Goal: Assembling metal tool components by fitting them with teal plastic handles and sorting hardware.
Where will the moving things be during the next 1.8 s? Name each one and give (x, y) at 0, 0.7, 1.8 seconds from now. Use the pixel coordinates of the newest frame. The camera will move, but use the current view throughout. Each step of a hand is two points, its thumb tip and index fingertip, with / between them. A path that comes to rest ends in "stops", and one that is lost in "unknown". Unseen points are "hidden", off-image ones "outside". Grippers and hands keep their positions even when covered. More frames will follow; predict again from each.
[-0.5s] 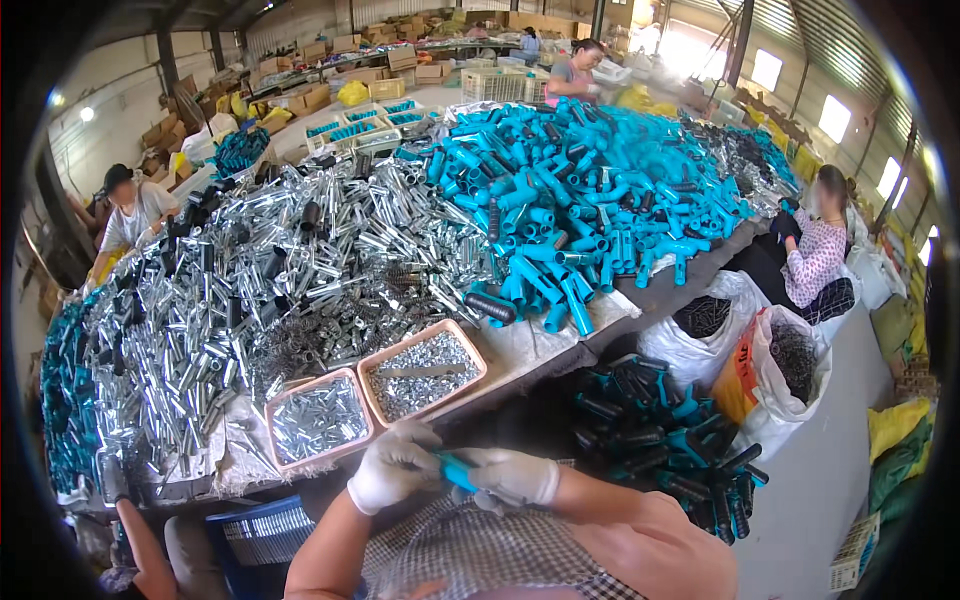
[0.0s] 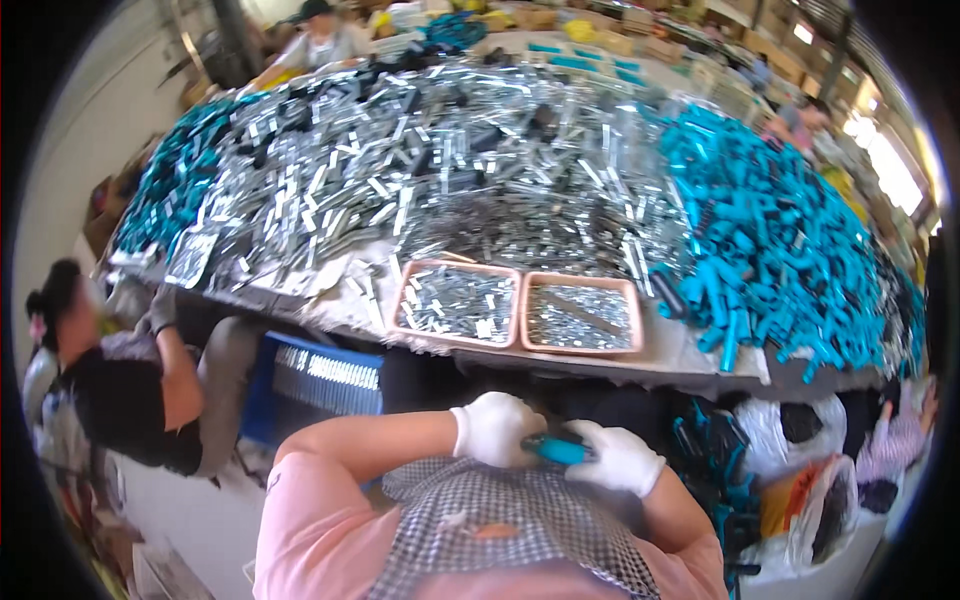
teal plastic tool handle: (559, 449) (544, 402) (556, 395)
left hand: (530, 458)/(531, 440) (522, 388)/(519, 348) (474, 321)/(494, 314)
right hand: (566, 475)/(564, 433) (553, 436)/(551, 386) (588, 419)/(543, 392)

